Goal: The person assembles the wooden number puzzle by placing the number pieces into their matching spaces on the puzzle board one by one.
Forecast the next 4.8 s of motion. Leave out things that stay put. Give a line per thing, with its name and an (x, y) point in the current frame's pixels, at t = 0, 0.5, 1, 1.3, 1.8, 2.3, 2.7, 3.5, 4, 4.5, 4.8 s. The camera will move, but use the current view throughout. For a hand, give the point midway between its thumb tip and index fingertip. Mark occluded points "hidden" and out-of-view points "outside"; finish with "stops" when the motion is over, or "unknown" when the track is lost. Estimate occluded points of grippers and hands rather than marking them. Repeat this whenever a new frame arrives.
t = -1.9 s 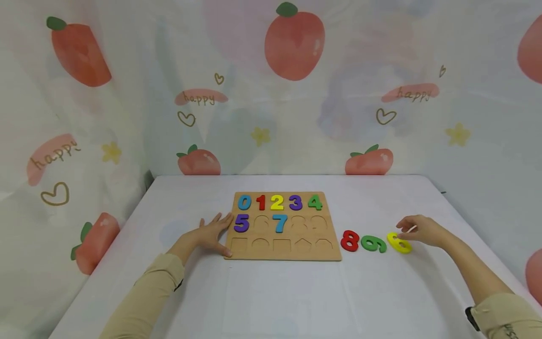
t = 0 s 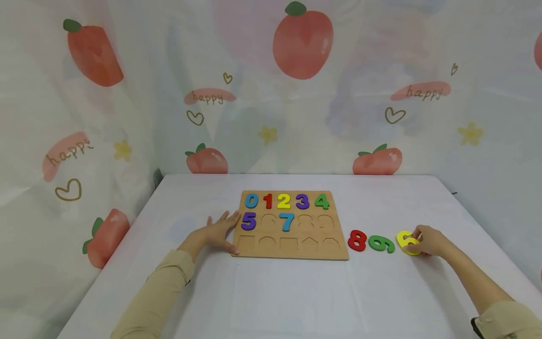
yellow number 6 piece: hidden hidden (390, 230) (378, 226) (354, 221) (332, 217) (319, 214) (292, 215) (279, 215) (268, 219) (267, 220)

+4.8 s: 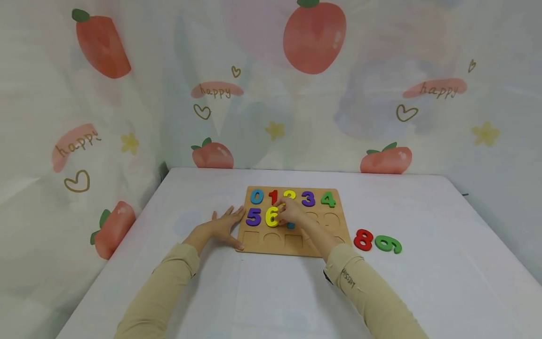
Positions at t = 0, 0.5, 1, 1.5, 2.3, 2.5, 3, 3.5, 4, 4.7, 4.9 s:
right hand: (284, 213) (283, 216) (279, 218) (281, 218) (281, 215) (282, 215) (291, 212) (305, 208) (320, 205) (348, 212) (354, 215)

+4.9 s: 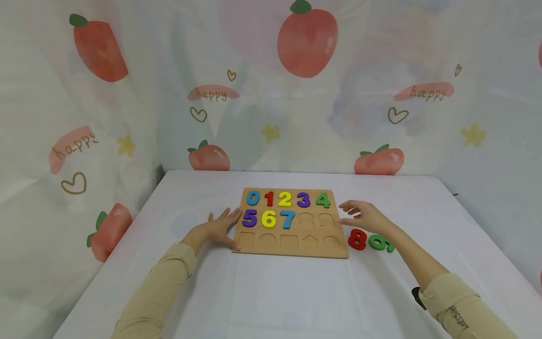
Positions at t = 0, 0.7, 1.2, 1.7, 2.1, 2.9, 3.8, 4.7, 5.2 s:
red number 8 piece: (357, 239) (357, 239) (357, 238) (358, 238) (357, 236) (340, 224) (325, 218) (315, 219) (310, 219)
right hand: (348, 214) (359, 230) (361, 236) (363, 238) (362, 238) (344, 226) (332, 218) (322, 218) (317, 218)

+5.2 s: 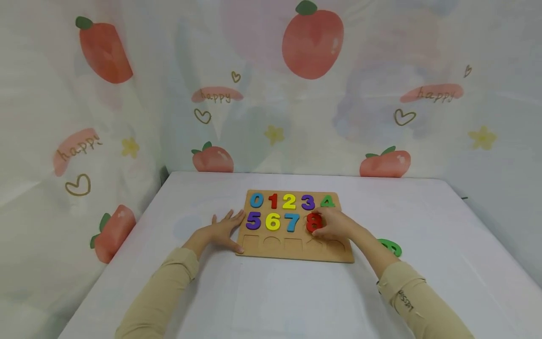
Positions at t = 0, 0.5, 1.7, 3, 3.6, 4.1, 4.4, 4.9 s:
right hand: (321, 222) (317, 222) (317, 221) (332, 215) (371, 225) (387, 228) (395, 237) (395, 246)

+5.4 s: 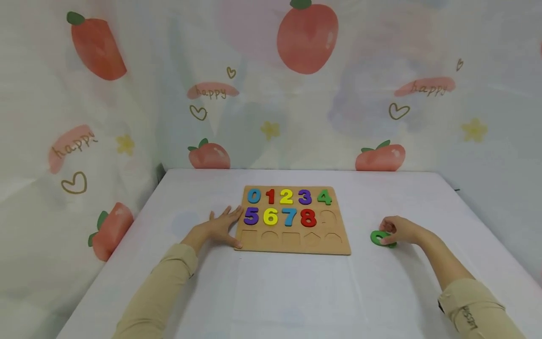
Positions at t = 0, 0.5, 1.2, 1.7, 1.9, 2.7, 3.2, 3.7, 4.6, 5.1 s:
green number 9 piece: (384, 238) (385, 239) (384, 237) (382, 231) (379, 228) (364, 224) (349, 219) (338, 216) (329, 217) (328, 217)
right hand: (389, 237) (391, 237) (390, 237) (386, 228) (382, 223) (369, 218) (358, 213) (346, 210) (337, 211) (337, 213)

